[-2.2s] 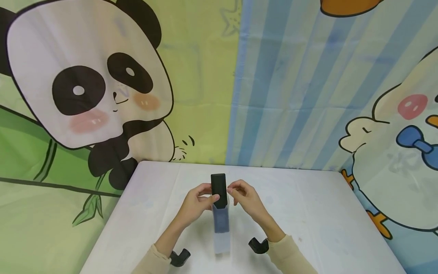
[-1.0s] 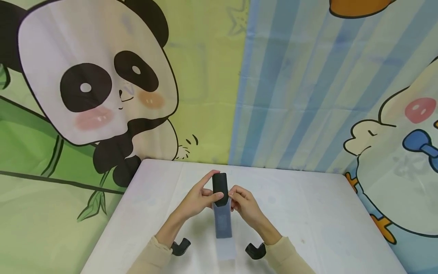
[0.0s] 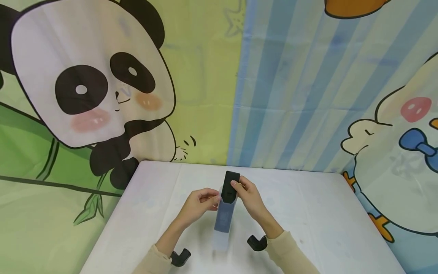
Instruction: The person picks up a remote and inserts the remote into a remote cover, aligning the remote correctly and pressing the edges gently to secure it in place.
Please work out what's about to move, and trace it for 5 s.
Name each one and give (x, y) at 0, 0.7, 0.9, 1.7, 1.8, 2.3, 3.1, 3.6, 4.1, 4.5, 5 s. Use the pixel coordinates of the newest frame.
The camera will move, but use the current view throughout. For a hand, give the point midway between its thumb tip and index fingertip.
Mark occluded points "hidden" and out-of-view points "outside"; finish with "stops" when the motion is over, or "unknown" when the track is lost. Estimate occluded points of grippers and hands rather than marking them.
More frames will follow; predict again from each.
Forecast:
translucent remote cover: (223, 221) (225, 227) (224, 225) (221, 221) (222, 220) (225, 210) (222, 196) (220, 188) (230, 193) (232, 192) (232, 189)
left hand: (219, 196) (220, 199) (220, 197) (219, 201) (219, 201) (218, 209) (216, 203) (215, 198) (222, 202) (224, 201) (228, 205)
right hand: (228, 183) (228, 188) (228, 189) (229, 191) (230, 191) (229, 192) (223, 211) (231, 205) (235, 198) (236, 195) (238, 193)

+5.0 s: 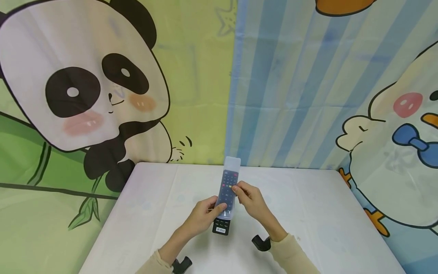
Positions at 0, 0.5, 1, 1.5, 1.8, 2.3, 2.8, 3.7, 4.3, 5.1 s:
black remote control: (225, 202) (223, 202) (225, 201) (224, 198) (225, 200) (232, 205) (233, 209) (228, 209) (229, 213) (230, 217)
translucent remote cover: (228, 189) (227, 188) (229, 189) (229, 186) (229, 187) (231, 192) (230, 196) (225, 196) (226, 200) (227, 207)
left hand: (225, 205) (223, 202) (224, 200) (223, 200) (224, 201) (222, 201) (219, 208) (214, 191) (215, 195) (218, 205)
right hand: (233, 193) (233, 196) (233, 201) (232, 199) (226, 190) (227, 192) (226, 192) (223, 195) (223, 197) (223, 198)

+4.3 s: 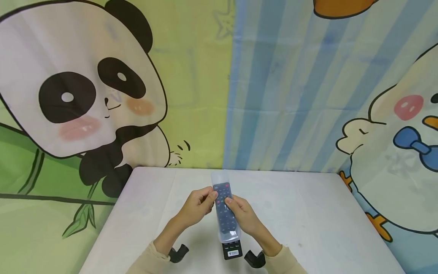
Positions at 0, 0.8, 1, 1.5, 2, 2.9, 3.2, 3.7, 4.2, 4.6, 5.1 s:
black remote control: (227, 220) (229, 224) (228, 224) (228, 224) (222, 229) (215, 225) (217, 226) (220, 222) (228, 210) stops
translucent remote cover: (224, 206) (225, 213) (225, 214) (226, 214) (221, 217) (213, 212) (215, 213) (220, 211) (228, 199) stops
left hand: (213, 201) (216, 212) (215, 213) (214, 211) (220, 209) (212, 197) (215, 197) (218, 198) (217, 203) (222, 208) (222, 214)
right hand: (222, 203) (221, 205) (220, 206) (221, 208) (218, 213) (221, 214) (223, 217) (217, 210) (225, 193) stops

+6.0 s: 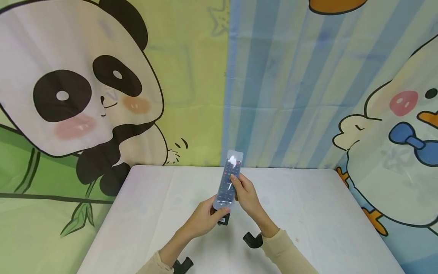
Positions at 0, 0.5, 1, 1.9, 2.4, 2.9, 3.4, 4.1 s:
black remote control: (227, 192) (221, 189) (218, 188) (221, 186) (228, 201) (227, 215) (226, 220) (222, 221)
translucent remote cover: (229, 182) (224, 180) (220, 179) (223, 177) (228, 191) (224, 206) (224, 211) (221, 213)
left hand: (228, 204) (222, 199) (221, 198) (223, 199) (222, 204) (207, 182) (207, 191) (208, 207)
right hand: (228, 178) (226, 183) (227, 189) (218, 183) (223, 190) (221, 208) (220, 211) (219, 210)

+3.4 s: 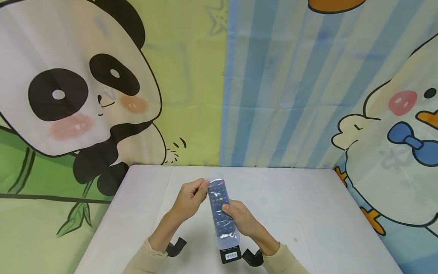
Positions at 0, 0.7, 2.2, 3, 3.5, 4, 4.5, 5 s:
black remote control: (224, 220) (220, 221) (217, 229) (201, 223) (207, 216) (222, 215) (219, 208) (217, 207)
translucent remote cover: (222, 212) (219, 214) (215, 219) (200, 215) (206, 208) (221, 207) (218, 201) (217, 200)
left hand: (205, 192) (206, 207) (210, 211) (202, 201) (207, 190) (222, 192) (218, 185) (218, 182)
right hand: (218, 211) (217, 210) (211, 216) (205, 214) (215, 213) (226, 210) (222, 213) (225, 214)

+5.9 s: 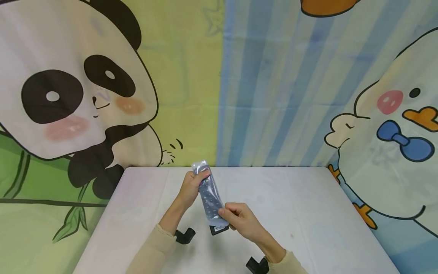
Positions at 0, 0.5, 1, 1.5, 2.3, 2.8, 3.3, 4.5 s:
black remote control: (211, 200) (220, 209) (230, 196) (230, 195) (225, 204) (225, 209) (223, 210) (227, 210)
translucent remote cover: (209, 194) (219, 202) (231, 190) (230, 190) (225, 198) (224, 202) (222, 204) (226, 205)
left hand: (208, 177) (221, 188) (219, 213) (221, 220) (211, 194) (215, 191) (216, 191) (215, 198)
right hand: (223, 218) (215, 205) (227, 192) (226, 189) (220, 196) (219, 200) (219, 202) (221, 203)

